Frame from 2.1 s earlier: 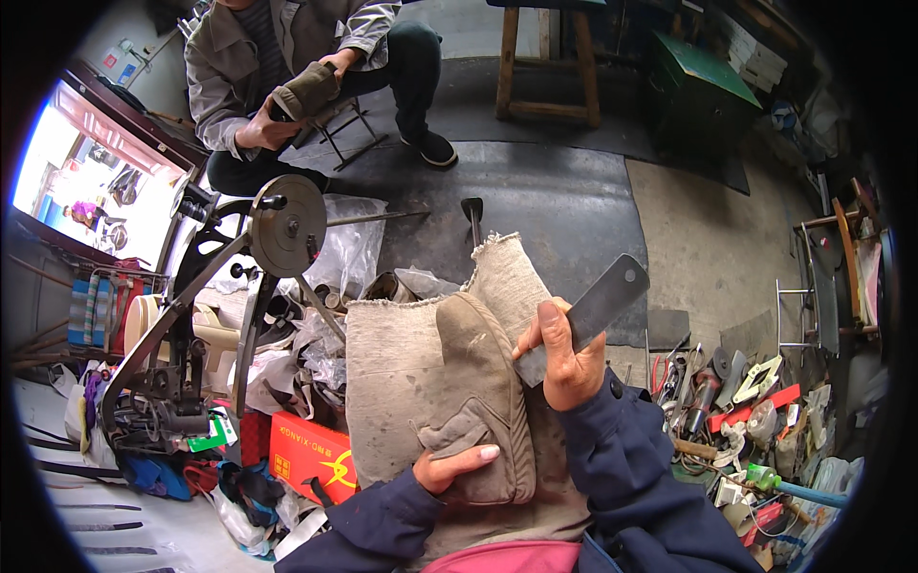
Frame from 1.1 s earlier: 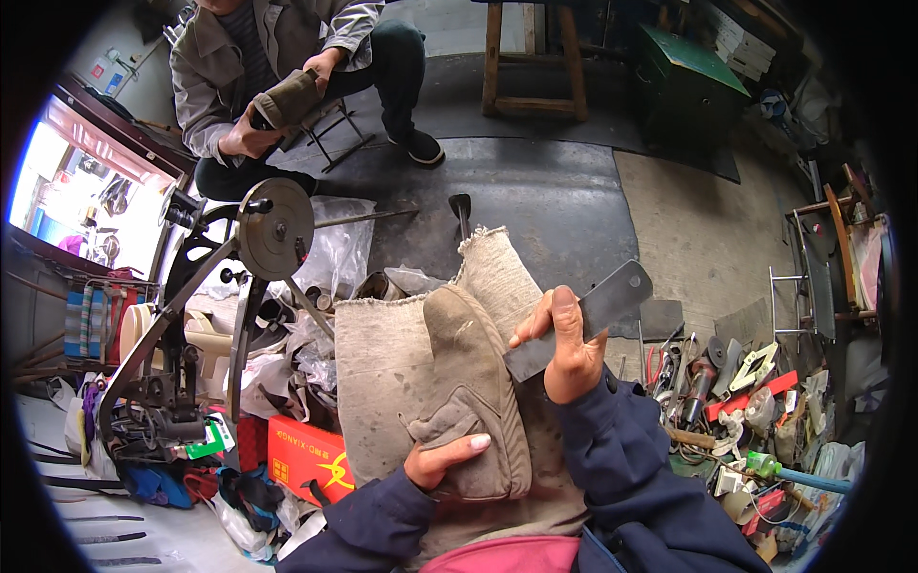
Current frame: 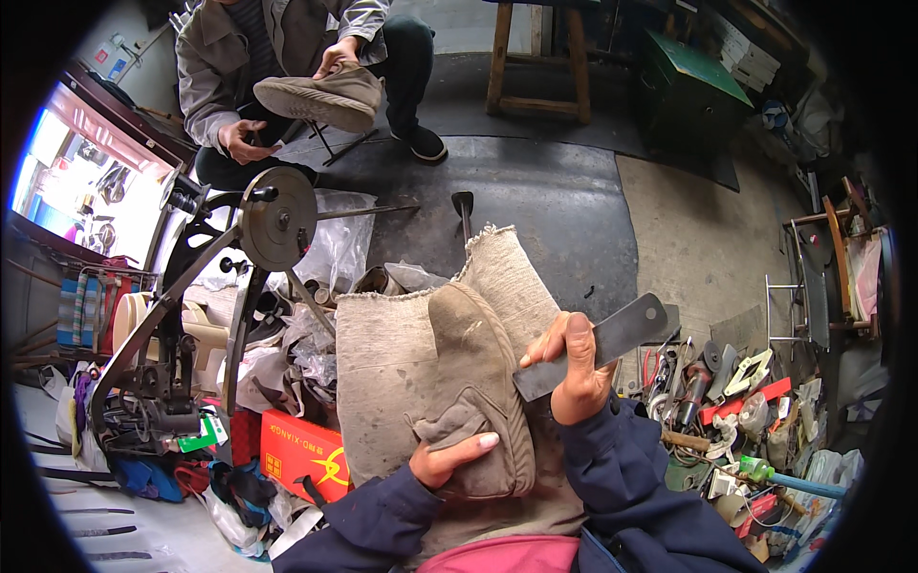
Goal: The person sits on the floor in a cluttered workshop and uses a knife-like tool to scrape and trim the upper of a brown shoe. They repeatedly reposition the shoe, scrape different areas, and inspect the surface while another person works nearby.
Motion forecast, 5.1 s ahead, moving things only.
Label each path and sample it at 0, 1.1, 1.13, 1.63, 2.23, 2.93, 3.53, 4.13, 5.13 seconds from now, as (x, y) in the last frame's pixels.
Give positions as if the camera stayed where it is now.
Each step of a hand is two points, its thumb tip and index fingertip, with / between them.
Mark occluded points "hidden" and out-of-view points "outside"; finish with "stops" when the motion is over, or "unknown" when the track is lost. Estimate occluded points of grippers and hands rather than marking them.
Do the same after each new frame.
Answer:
brown suede shoe: (475, 391) (466, 354) (466, 354) (468, 357) (470, 360) (470, 360) (472, 362) (473, 362) (474, 371)
flat steel cobbler's knife: (592, 345) (589, 302) (589, 302) (589, 311) (592, 331) (592, 333) (597, 348) (602, 352) (612, 364)
left hand: (486, 442)/(493, 407) (481, 393)/(486, 365) (481, 393)/(486, 365) (485, 389)/(490, 364) (488, 393)/(493, 365) (496, 391)/(498, 362) (502, 389)/(500, 362) (503, 389)/(499, 361) (498, 403)/(492, 364)
right hand: (583, 314)/(554, 358) (574, 271)/(539, 311) (573, 272)/(539, 312) (569, 282)/(547, 330) (573, 303)/(550, 351) (571, 309)/(550, 354) (572, 329)/(551, 372) (576, 335)/(551, 373) (589, 349)/(564, 390)

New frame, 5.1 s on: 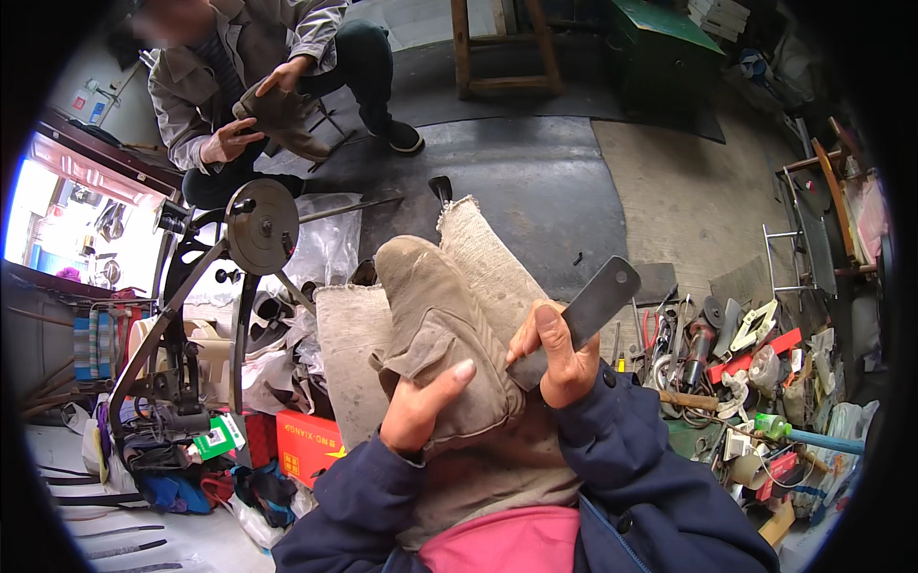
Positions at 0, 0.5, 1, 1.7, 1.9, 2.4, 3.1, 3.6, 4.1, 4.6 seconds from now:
brown suede shoe: (443, 341) (441, 357) (442, 358) (444, 364) (444, 364) (445, 362) (452, 360) (457, 338) (472, 332) (472, 331)
flat steel cobbler's knife: (577, 321) (553, 311) (573, 328) (586, 324) (589, 332) (608, 378) (611, 376) (600, 264) (629, 299) (633, 327)
left hand: (467, 369)/(463, 334) (476, 384)/(477, 354) (480, 384)/(468, 344) (469, 367)/(472, 352) (473, 367)/(474, 352) (472, 367)/(469, 349) (475, 400)/(489, 379) (503, 365)/(504, 340) (508, 357)/(505, 335) (509, 354)/(506, 331)
right hand: (548, 306)/(533, 351) (516, 301)/(514, 344) (537, 318)/(523, 358) (556, 305)/(541, 351) (559, 316)/(544, 357) (585, 361)/(558, 388) (595, 361)/(563, 389) (580, 241)/(554, 290) (612, 273)/(582, 319) (620, 302)/(582, 336)

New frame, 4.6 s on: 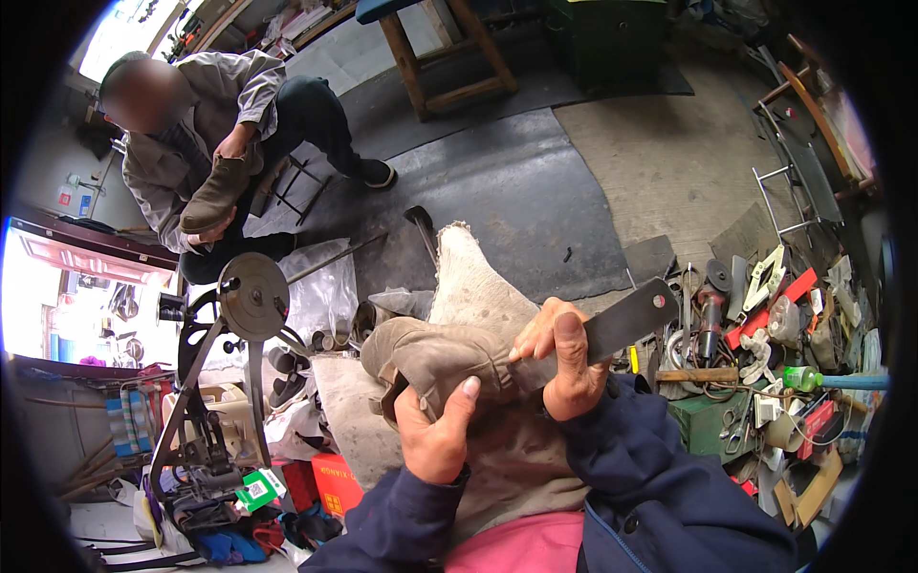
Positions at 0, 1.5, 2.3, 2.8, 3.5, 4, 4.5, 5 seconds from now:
brown suede shoe: (436, 368) (436, 359) (471, 381) (471, 366) (474, 367) (430, 375) (423, 386) (423, 392)
flat steel cobbler's knife: (595, 335) (588, 326) (581, 255) (589, 264) (618, 316) (534, 248) (531, 286) (529, 280)
left hand: (476, 383)/(470, 361) (469, 414)/(476, 360) (487, 403)/(499, 369) (498, 382)/(490, 339) (495, 377)/(497, 349) (435, 343)/(445, 322) (422, 347)/(435, 327) (428, 380)/(432, 327)
right hand: (572, 315)/(545, 353) (562, 310)/(533, 341) (551, 225)/(545, 283) (560, 238)/(549, 293) (602, 300)/(566, 337) (497, 233)/(478, 277) (494, 266)/(483, 309) (500, 260)/(485, 305)

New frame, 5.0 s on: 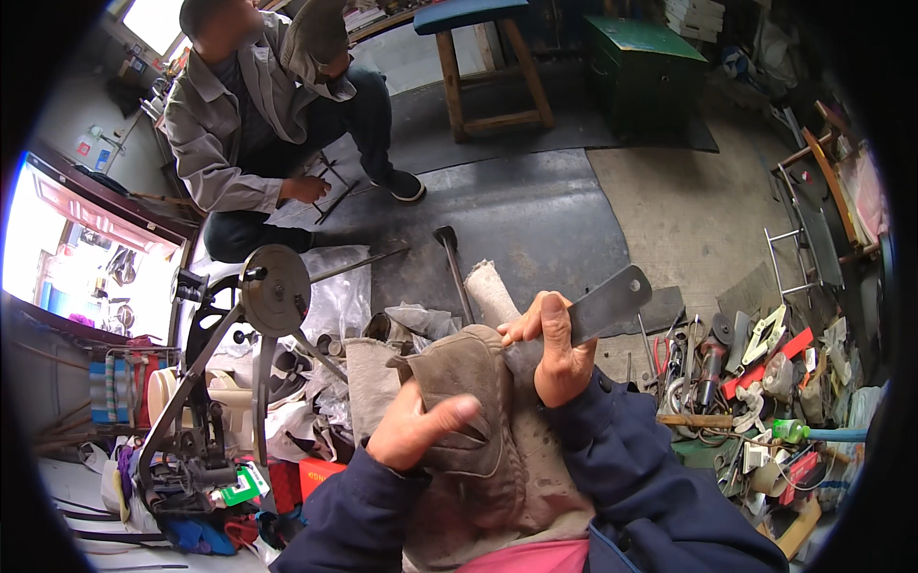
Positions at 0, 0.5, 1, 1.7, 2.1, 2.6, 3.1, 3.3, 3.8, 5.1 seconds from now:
brown suede shoe: (466, 413) (488, 434) (481, 439) (487, 447) (498, 433) (485, 399) stops
flat steel cobbler's knife: (581, 318) (595, 305) (557, 302) (580, 342) (595, 322) (562, 270) (565, 296) (569, 305) (570, 319) (580, 353)
left hand: (478, 401)/(478, 350) (513, 414)/(501, 360) (489, 402)/(490, 359) (498, 410)/(504, 368) (508, 389)/(511, 349) (485, 350)/(490, 316) stops
right hand: (559, 296)/(534, 335) (569, 281)/(544, 324) (522, 280)/(511, 324) (544, 313)/(540, 356) (568, 292)/(545, 327) (528, 250)/(513, 286) (530, 272)/(525, 316) (537, 281)/(530, 326) (536, 298)/(530, 342) (542, 335)/(534, 376)

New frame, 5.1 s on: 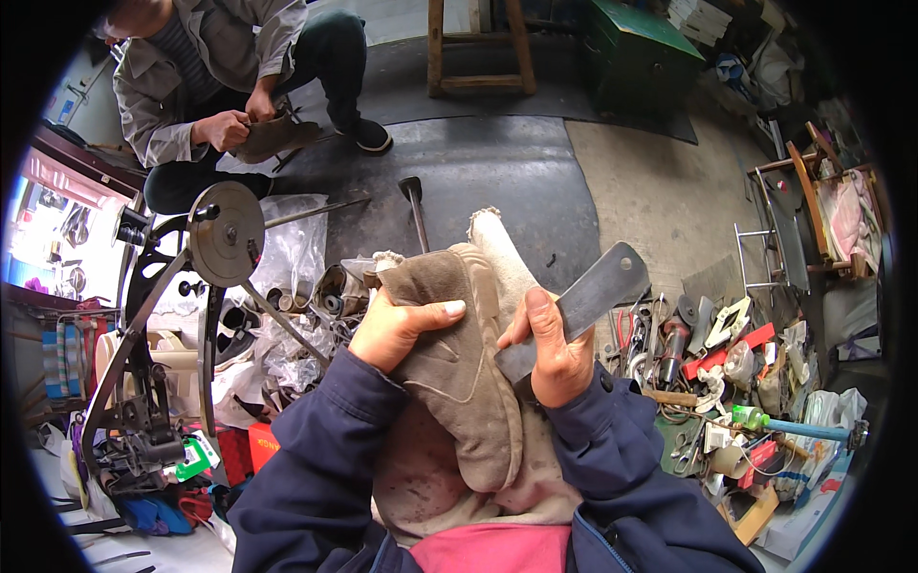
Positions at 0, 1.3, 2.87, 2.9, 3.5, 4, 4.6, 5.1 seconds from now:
brown suede shoe: (459, 361) (456, 363) (443, 356) (442, 356) (442, 357) (442, 357) (434, 353) (428, 349)
flat steel cobbler's knife: (574, 312) (586, 357) (576, 318) (577, 318) (596, 347) (607, 377) (611, 398) (667, 371)
left hand: (461, 306)/(465, 270) (458, 308)/(463, 271) (493, 461)/(493, 419) stops
right hand: (535, 290)/(520, 335) (553, 337)/(533, 383) (547, 296)/(530, 345) (546, 297)/(530, 346) (567, 329)/(546, 376) (577, 357)/(549, 401) (587, 379)/(560, 421) (671, 348)/(644, 374)

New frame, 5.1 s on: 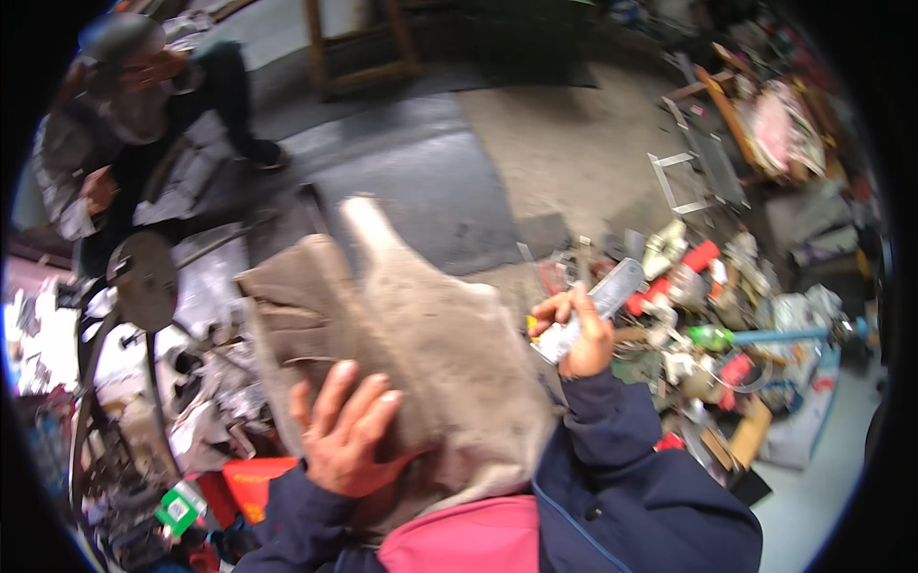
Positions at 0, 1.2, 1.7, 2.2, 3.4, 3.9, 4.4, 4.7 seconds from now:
brown suede shoe: (327, 341) (332, 341) (316, 345) (311, 324) (337, 290) (364, 334) (409, 351) (371, 373)
small stitching awl: hidden hidden hidden hidden hidden hidden (538, 288) (493, 325)
left hand: (417, 444)/(390, 398) (379, 432)/(389, 399) (395, 444)/(376, 409) (408, 439)/(432, 412) (462, 394)/(476, 351) (448, 391)/(455, 301) (399, 313)/(352, 274) (394, 319)/(336, 241)
right hand: (586, 285)/(565, 318) (577, 378)/(579, 375) (535, 380)/(542, 368) (564, 323)/(569, 318) (559, 258)/(559, 260) (582, 267)/(570, 257) (560, 262)/(528, 268) (495, 337)/(480, 322)

